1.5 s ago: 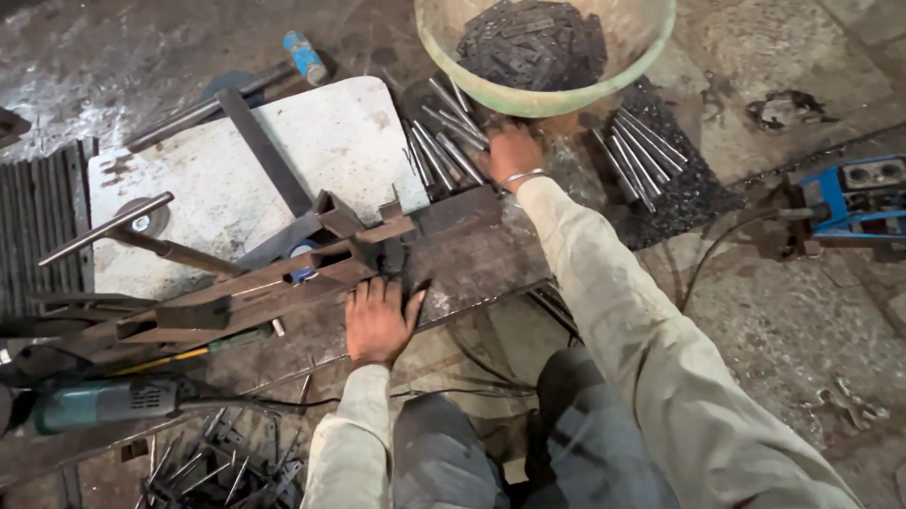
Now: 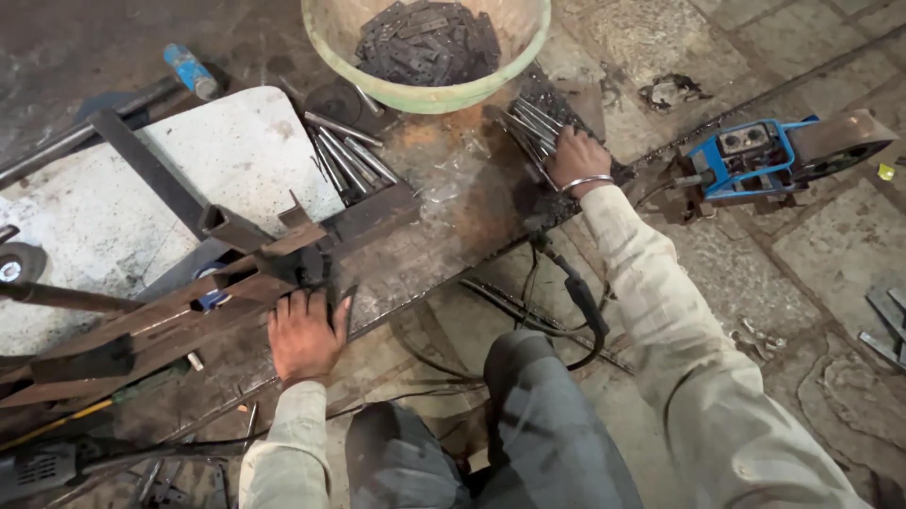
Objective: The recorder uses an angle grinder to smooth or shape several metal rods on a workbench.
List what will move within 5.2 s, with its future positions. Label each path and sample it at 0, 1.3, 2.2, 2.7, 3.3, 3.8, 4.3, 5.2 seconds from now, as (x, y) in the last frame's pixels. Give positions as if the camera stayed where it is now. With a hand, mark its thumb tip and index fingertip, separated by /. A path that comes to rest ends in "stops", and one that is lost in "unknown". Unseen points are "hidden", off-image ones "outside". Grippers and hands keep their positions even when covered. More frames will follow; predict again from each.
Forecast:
second bunch of steel rods: (362, 153) (362, 153) (373, 150) (414, 154) (523, 141) (503, 149) (502, 147) (508, 154)
right hand: (552, 156)/(568, 139) (405, 163)/(416, 142) (390, 183)/(408, 158) (438, 175)/(447, 169) (538, 162)/(562, 150) (520, 151)/(539, 142) (497, 171)/(531, 130) (378, 176)/(385, 164)

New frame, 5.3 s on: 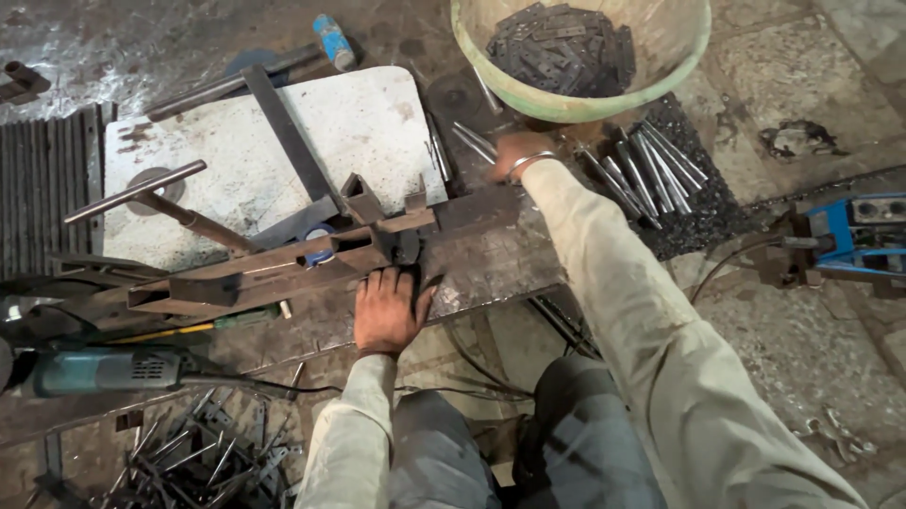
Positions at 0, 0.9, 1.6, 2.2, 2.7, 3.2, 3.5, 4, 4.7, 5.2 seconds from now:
third bunch of steel rods: (477, 143) (534, 201) (620, 173) (611, 168) (611, 172) (615, 179) (615, 179) (615, 179) (615, 179) hidden
short steel rod: (487, 92) (487, 92) (487, 92) (487, 92) (487, 92) (487, 92) (487, 92) (487, 98) (465, 122) (480, 115)
right hand: (497, 171)/(506, 158) (541, 230)/(564, 221) (627, 196)/(655, 168) (616, 186)/(657, 181) (603, 192)/(659, 164) (508, 169)/(526, 141) (468, 145)/(486, 108) (475, 139)/(482, 125) (453, 174)/(462, 164) (472, 165)/(485, 137)

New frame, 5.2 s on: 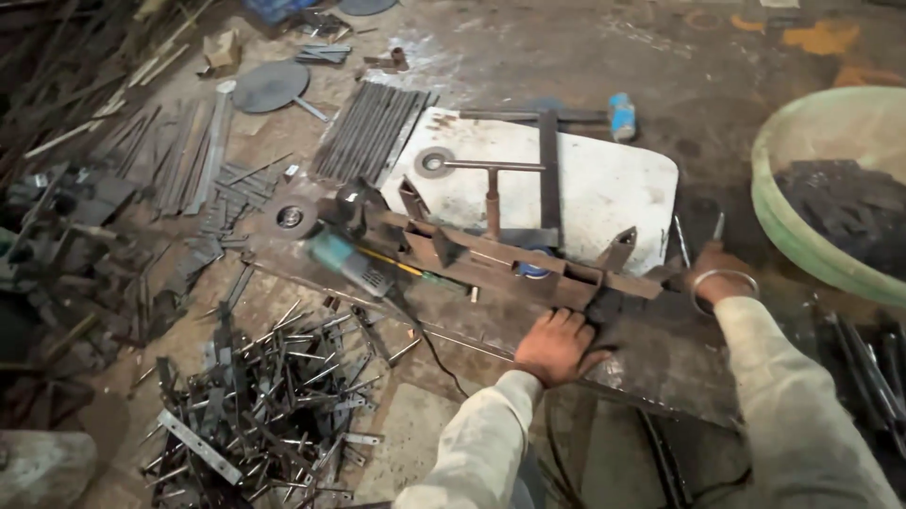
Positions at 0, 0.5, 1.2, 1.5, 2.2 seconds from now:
short steel rod: (718, 230) (743, 287) (895, 375) hidden hidden
thin steel rod: (682, 240) (739, 288) outside hidden hidden
left hand: (607, 357)/(588, 333) (588, 352)/(583, 339) (603, 345)/(585, 322) stops
right hand: (683, 270)/(710, 252) (747, 328)/(787, 318) (875, 409)/outside (864, 394)/outside (852, 379)/outside

